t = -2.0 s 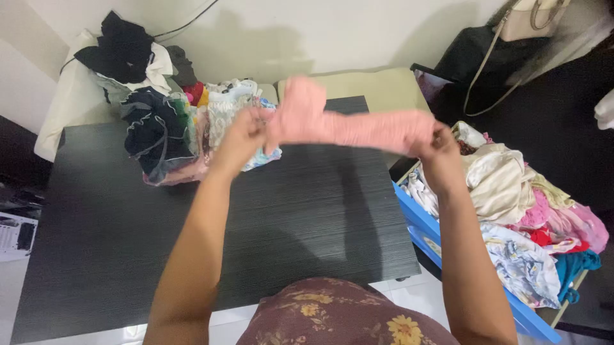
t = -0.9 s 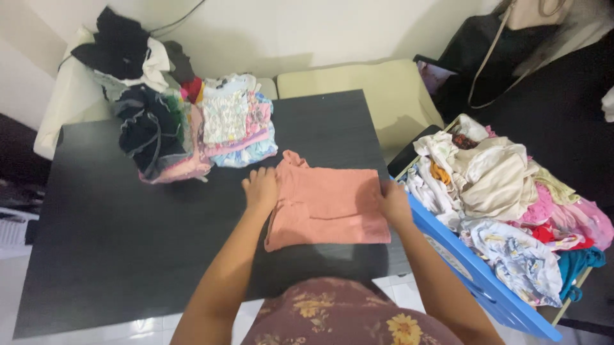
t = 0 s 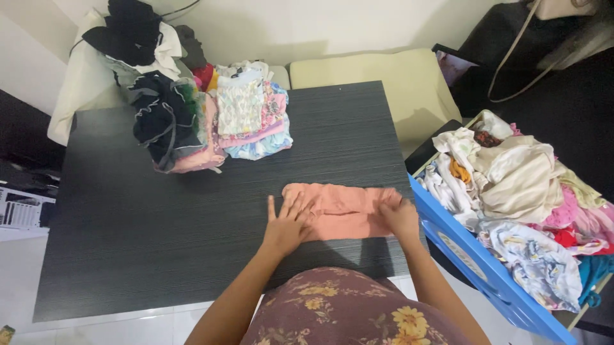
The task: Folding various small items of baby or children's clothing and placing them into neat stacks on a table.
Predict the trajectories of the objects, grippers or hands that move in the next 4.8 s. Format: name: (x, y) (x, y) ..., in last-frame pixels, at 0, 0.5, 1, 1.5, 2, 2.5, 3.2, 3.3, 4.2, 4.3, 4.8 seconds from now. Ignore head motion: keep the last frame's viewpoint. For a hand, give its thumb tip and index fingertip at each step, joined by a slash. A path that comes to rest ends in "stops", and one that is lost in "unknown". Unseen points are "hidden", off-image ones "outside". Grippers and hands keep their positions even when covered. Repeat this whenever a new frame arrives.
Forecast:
salmon pink shirt: (341, 212) (318, 208) (321, 165) (331, 122) stops
cream ruffled dress: (518, 178) (518, 178) (518, 178) (518, 178) (533, 164) (494, 164) (372, 193) (355, 191) (332, 198) (331, 186) (369, 220)
left hand: (311, 227)/(311, 203) (301, 219)/(301, 201) (290, 213)/(290, 195) (304, 194)/(304, 182) (373, 196)/(373, 182) (367, 156)/(362, 154) (321, 179)/(323, 176) (334, 180)/(297, 148) (391, 251)/(397, 232) (376, 235)/(380, 216) (331, 197)/(335, 184)
right hand: (380, 205)/(397, 205) (311, 212)/(315, 201) (329, 159)/(337, 146) (323, 160)/(327, 143) (524, 196)/(555, 206) (528, 143)/(533, 132) (348, 209)/(347, 194) (378, 177)/(366, 180) (335, 203)/(338, 199) (335, 206)/(337, 202) (337, 211)/(335, 206)

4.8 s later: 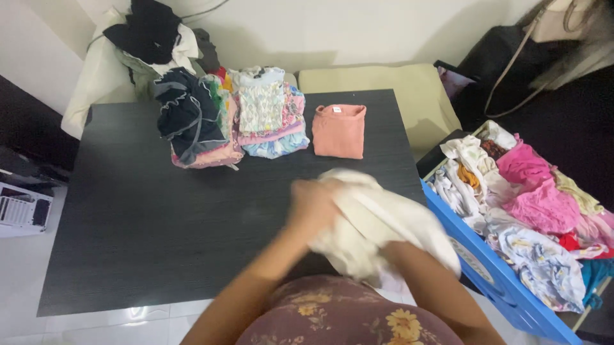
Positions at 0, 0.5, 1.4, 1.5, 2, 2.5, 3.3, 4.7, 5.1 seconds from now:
cream ruffled dress: (376, 225) (348, 196) (308, 199) (314, 200) (305, 197) stops
left hand: (337, 202)/(342, 190) (262, 188)/(256, 195) (326, 226)/(318, 213) (321, 225)/(317, 213) (326, 219)/(312, 213) (323, 219)/(317, 213) (325, 219)/(324, 212) (329, 217)/(322, 218) (326, 213)/(319, 214)
right hand: (341, 216)/(339, 212) (491, 168)/(493, 158) (378, 184)/(386, 185) (395, 162)/(400, 159) (338, 210)/(335, 205) (332, 211)/(335, 207) (332, 216)/(329, 205) (334, 210)/(340, 206) (337, 206)/(340, 204)

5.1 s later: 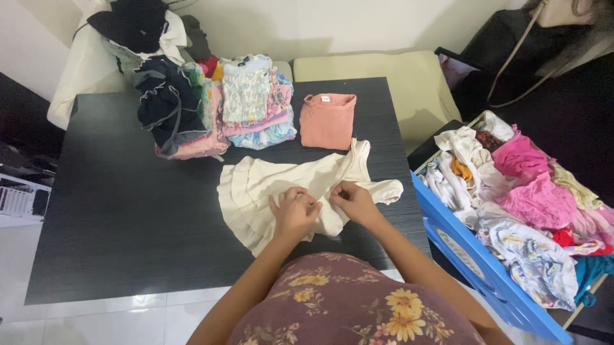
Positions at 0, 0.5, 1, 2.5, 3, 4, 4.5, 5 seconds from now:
cream ruffled dress: (295, 189) (297, 190) (297, 191) (292, 191) (326, 185) (304, 198) (304, 190) (426, 149)
left hand: (320, 206)/(313, 207) (326, 212)/(321, 210) (324, 212)/(318, 215) (320, 204)/(314, 196) (319, 169)/(321, 163) (305, 148)/(309, 143) (295, 151)/(289, 120) (371, 164)/(346, 114)
right hand: (331, 199)/(334, 197) (329, 206)/(335, 203) (330, 209)/(335, 207) (330, 191)/(334, 190) (374, 166)/(379, 162) (323, 166)/(330, 155) (355, 154)/(361, 140) (450, 30)/outside

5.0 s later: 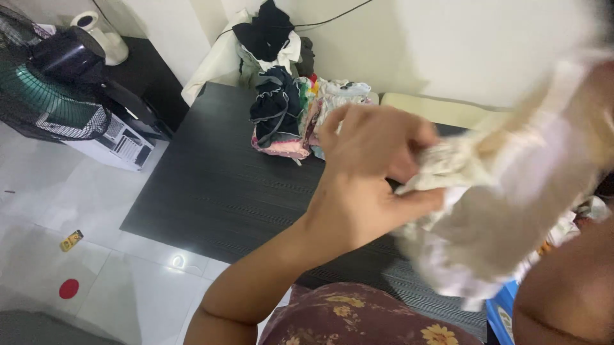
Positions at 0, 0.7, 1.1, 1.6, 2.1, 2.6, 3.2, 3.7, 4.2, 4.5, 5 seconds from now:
cream ruffled dress: (504, 201) (381, 220) (388, 222) (376, 231) (371, 236) (378, 219) (363, 214) (367, 216) (366, 213) (366, 218) (369, 220)
left hand: (449, 193)/(441, 143) (305, 218)/(300, 201) (303, 220)/(301, 210) (309, 205)/(309, 195) (340, 199)/(334, 191) (338, 173)/(330, 165) (298, 190)/(288, 174) (329, 259)/(324, 236) (309, 220)/(310, 217) (308, 214)/(314, 205) (297, 217)/(294, 214)
right hand: (562, 95)/(593, 61) (412, 268)/(445, 252) (461, 266)/(464, 270) (431, 240)/(443, 232) (429, 214)/(437, 218) (467, 172)/(465, 167) (435, 224)/(449, 215) (435, 253)/(444, 259) (416, 288)/(412, 248) (426, 266)/(432, 242) (443, 252)/(433, 249)

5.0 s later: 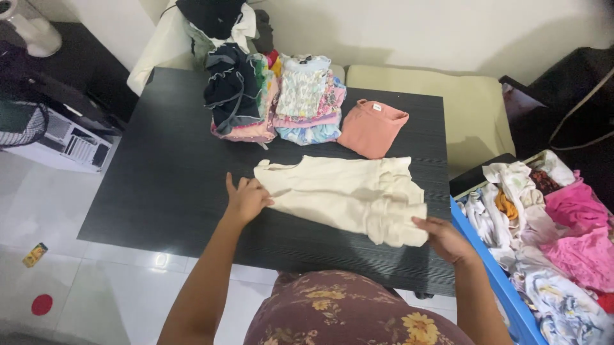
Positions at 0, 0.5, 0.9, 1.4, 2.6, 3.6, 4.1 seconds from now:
cream ruffled dress: (345, 196) (344, 197) (344, 199) (341, 205) (321, 189) (377, 117) (383, 114)
left hand: (273, 202)/(269, 200) (293, 169)/(291, 163) (300, 174)/(301, 164) (292, 199)/(294, 193) (306, 177)/(306, 172) (292, 193)/(292, 186) (317, 195)/(320, 189)
right hand: (419, 218)/(409, 216) (400, 174)/(411, 157) (398, 180)/(410, 173) (409, 239)/(404, 234) (345, 180)/(363, 174) (394, 105)/(398, 90) (352, 166)/(356, 143)

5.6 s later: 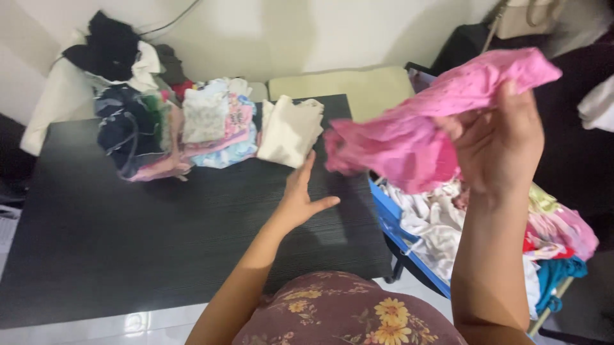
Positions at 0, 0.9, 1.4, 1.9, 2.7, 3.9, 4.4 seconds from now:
pink eyelet dress: (432, 125) (299, 206) (311, 232) (296, 206) (304, 204) (317, 214) (322, 216)
left hand: (337, 198)/(316, 154) (261, 251)/(254, 236) (237, 235)/(229, 224) (219, 178)/(186, 152) (236, 217)/(230, 211) (261, 226)/(260, 221) (267, 222)/(267, 218)
right hand: (516, 81)/(491, 82) (323, 220)/(323, 201) (324, 226)/(326, 212) (375, 159)/(378, 154) (354, 225)/(372, 232) (273, 206)/(272, 202) (279, 214)/(280, 209)

